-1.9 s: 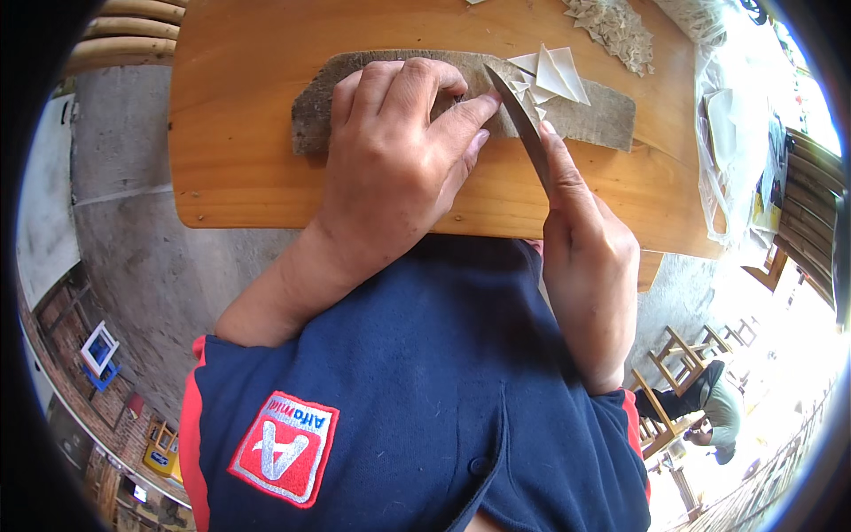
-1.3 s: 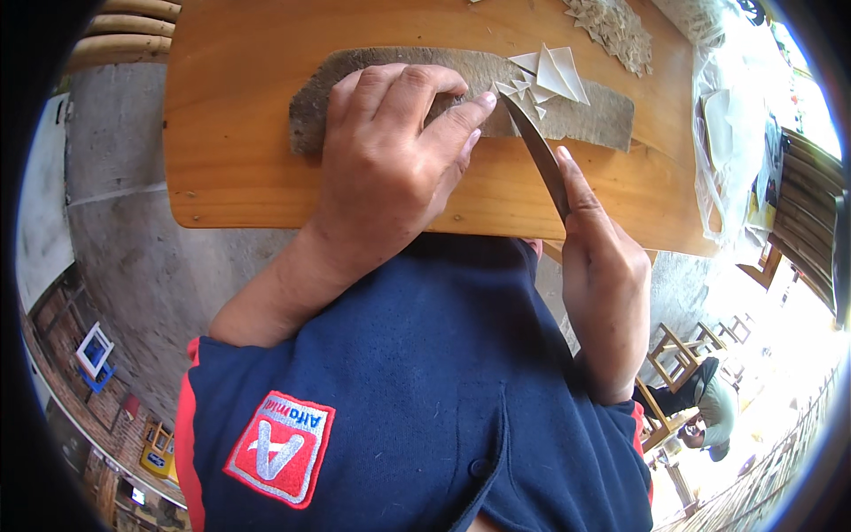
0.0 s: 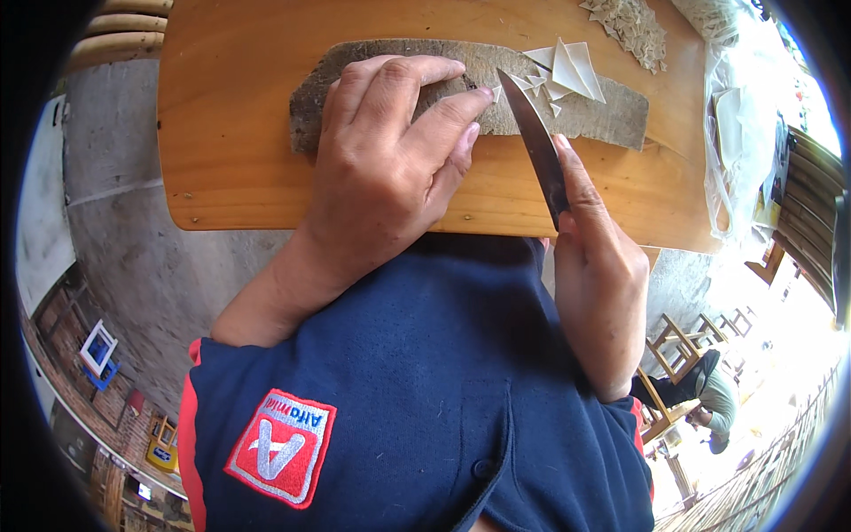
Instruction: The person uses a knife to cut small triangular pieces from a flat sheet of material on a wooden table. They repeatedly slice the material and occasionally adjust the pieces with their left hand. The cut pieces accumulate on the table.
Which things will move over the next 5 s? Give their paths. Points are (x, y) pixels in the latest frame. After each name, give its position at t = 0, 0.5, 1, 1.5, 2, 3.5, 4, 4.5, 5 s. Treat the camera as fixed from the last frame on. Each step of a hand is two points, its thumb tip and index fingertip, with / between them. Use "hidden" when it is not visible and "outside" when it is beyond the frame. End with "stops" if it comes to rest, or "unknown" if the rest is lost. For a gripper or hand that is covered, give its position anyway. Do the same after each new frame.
kitchen knife: (545, 160) (533, 145) (531, 153) (564, 163) (568, 156) (553, 166) (577, 154) (615, 183) (616, 190)
large pale triangular sheet: (565, 69) (565, 69) (565, 69) (565, 69) (565, 69) (565, 69) (565, 69) (565, 69) (580, 61)
small pale triangular piece: (493, 93) (488, 88) (490, 86) (492, 86) (515, 81) (495, 86) hidden hidden hidden
left hand: (456, 128)/(478, 96) (454, 121)/(474, 92) (451, 119)/(476, 90) (476, 98)/(502, 68) (489, 99)/(510, 74) (457, 80)/(490, 49) (482, 65)/(506, 38) (543, 67)/(541, 11) (551, 49)/(537, 27)
right hand: (567, 228)/(559, 137) (563, 215)/(547, 125) (556, 228)/(542, 134) (581, 234)/(587, 146) (584, 225)/(588, 140) (570, 234)/(573, 145) (594, 213)/(598, 137) (616, 226)/(630, 172) (616, 232)/(632, 179)

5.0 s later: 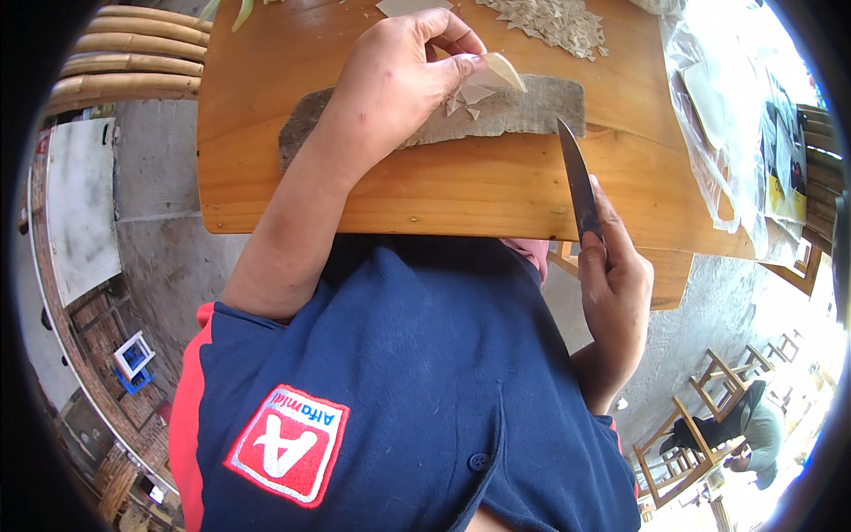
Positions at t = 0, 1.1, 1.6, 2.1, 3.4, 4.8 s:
kitchen knife: (581, 194) (598, 198) (527, 168) (515, 140) (476, 144) (479, 154)
large pale triangular sheet: (495, 72) (522, 104) stops
large pale triangular sheet: (508, 72) (542, 99) stops
medium pale triangular piece: hidden (480, 79) (422, 59) (431, 99) (419, 106) (414, 107)
left hand: (475, 70)/(465, 55) (473, 84)/(471, 70) (417, 59)/(425, 44) (430, 98)/(432, 83) (414, 141)/(424, 119) (407, 136)/(416, 118)
right hand: (590, 239)/(594, 179) (605, 238)/(607, 192) (552, 227)/(540, 162) (537, 189)/(521, 125) (515, 217)/(474, 122) (518, 219)/(484, 134)

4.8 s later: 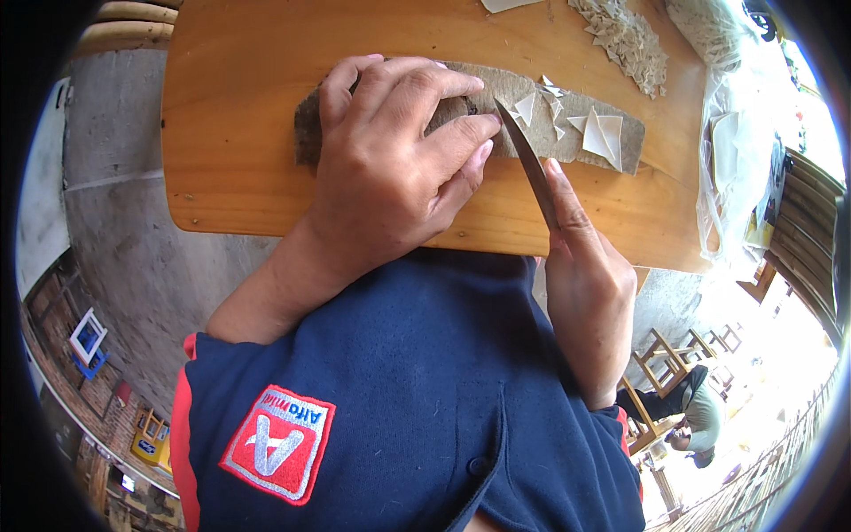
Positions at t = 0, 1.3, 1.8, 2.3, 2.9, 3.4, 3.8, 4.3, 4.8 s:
kitchen knife: (535, 172) (552, 177) (544, 143) (557, 137) (575, 143) (622, 165) (613, 188) (543, 165) (573, 167)
medium pale triangular piece: (500, 117) (486, 121) (480, 115) (485, 118) (494, 117) hidden hidden hidden hidden
small pale triangular piece: hidden hidden hidden hidden hidden (518, 111) (524, 118) (470, 93) (504, 120)
left hand: (465, 140)/(484, 122) (448, 137)/(481, 118) (441, 157)/(475, 132) (450, 155)/(474, 133) (451, 153)/(483, 133) (495, 120)/(507, 99) (501, 111)/(513, 101) (462, 99)/(463, 88) (488, 124)/(490, 115)
right hand: (557, 241)/(554, 159) (577, 241)/(566, 166) (613, 189)/(561, 134) (626, 170)/(564, 125) (643, 182)/(583, 132) (642, 202)/(631, 154) (628, 223)/(622, 183) (582, 205)/(557, 147) (592, 212)/(587, 155)

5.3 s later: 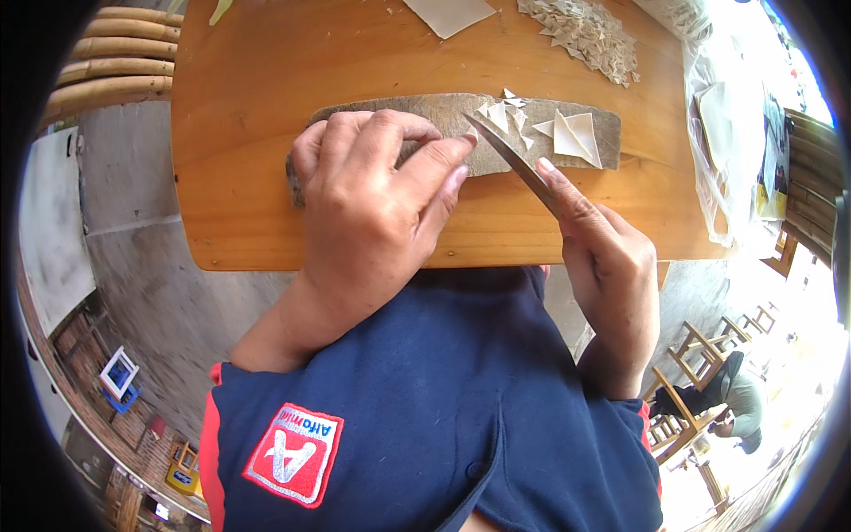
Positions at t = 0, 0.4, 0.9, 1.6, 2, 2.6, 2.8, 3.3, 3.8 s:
kitchen knife: (529, 177) (524, 166) (520, 171) (513, 171) (551, 194) (569, 192) (517, 195) (571, 148) (554, 166)
pale triangular piece: (499, 116) (499, 116) (499, 116) (499, 116) (499, 116) (494, 100) (464, 96) (485, 120) (484, 116)
left hand: (446, 169)/(459, 146) (448, 180)/(463, 149) (448, 179)/(466, 145) (449, 176)/(459, 150) (478, 127)/(483, 100) (485, 105)/(480, 95) (457, 96)/(451, 84) (477, 118)/(477, 104) (460, 129)/(475, 105)
right hand: (565, 228)/(540, 163) (578, 222)/(536, 159) (556, 228)/(528, 161) (554, 240)/(524, 162) (578, 252)/(570, 188) (587, 245)/(583, 189) (551, 239)/(535, 181) (593, 196)/(583, 148) (580, 216)/(567, 162)

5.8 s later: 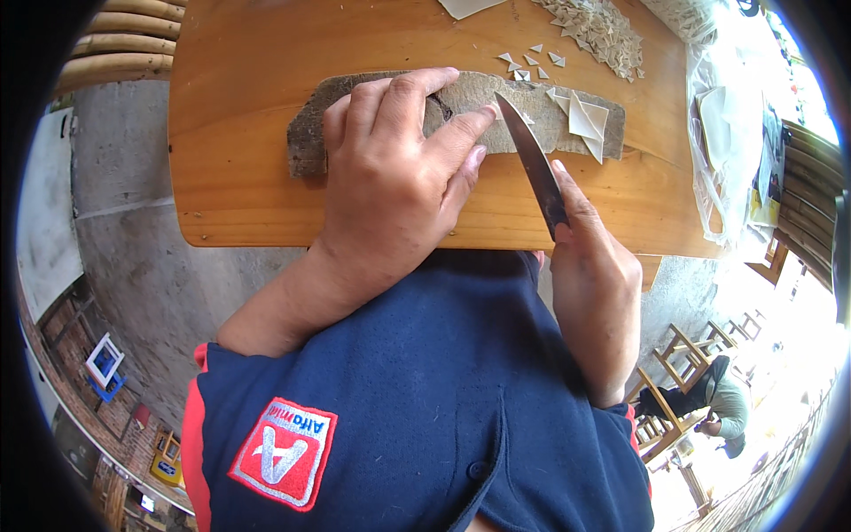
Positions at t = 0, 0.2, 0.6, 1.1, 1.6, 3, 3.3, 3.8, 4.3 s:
kitchen knife: (541, 177) (530, 177) (522, 170) (520, 171) (529, 179) (554, 162) (570, 179) (576, 184) (544, 179)
pale triangular piece: (495, 110) (495, 116) (496, 110) (499, 112) (500, 115) (510, 115) stops
left hand: (464, 148)/(487, 113) (464, 159)/(487, 120) (470, 155)/(481, 117) (467, 159)/(488, 115) (469, 158)/(491, 116) (448, 153)/(476, 125) (468, 150)/(486, 113) (480, 151)/(503, 113) (474, 161)/(501, 130)
right hand: (563, 236)/(561, 162) (547, 244)/(549, 169) (538, 236)/(540, 160) (533, 243)/(537, 163) (539, 250)/(546, 169) (599, 208)/(564, 155) (599, 222)/(582, 169) (606, 229)/(588, 181) (558, 240)/(559, 169)

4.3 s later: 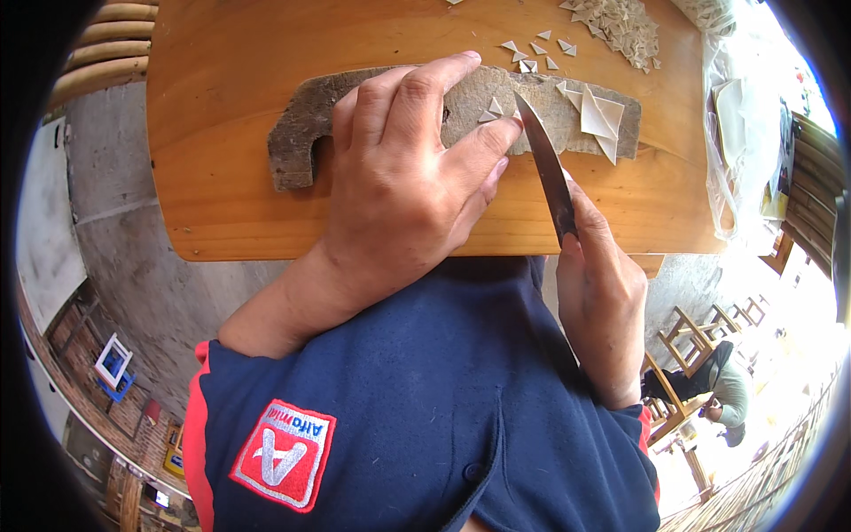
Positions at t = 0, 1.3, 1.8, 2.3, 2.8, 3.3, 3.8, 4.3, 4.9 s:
kitchen knife: (552, 178) (601, 179) (642, 163) (615, 173) (556, 147) (622, 115) (649, 96) (665, 137) (599, 162)
large pale triangular sheet: (593, 116) (593, 116) (593, 116) (593, 116) (593, 116) (593, 116) (593, 116) (585, 123) (521, 86)
left hand: (475, 160)/(505, 127) (503, 118)/(522, 86) (561, 99)/(567, 62) (515, 67)/(510, 55) (428, 50)/(438, 28) (434, 66)/(442, 32) (456, 105)/(458, 57) (562, 142)/(564, 89) (497, 75)/(506, 61)
right hand: (566, 243)/(569, 169) (610, 232)/(604, 186) (645, 210)/(640, 189) (624, 213)/(620, 199) (589, 181)/(587, 169) (643, 145)/(647, 150) (666, 131)/(667, 129) (666, 166)/(656, 174) (613, 194)/(615, 200)

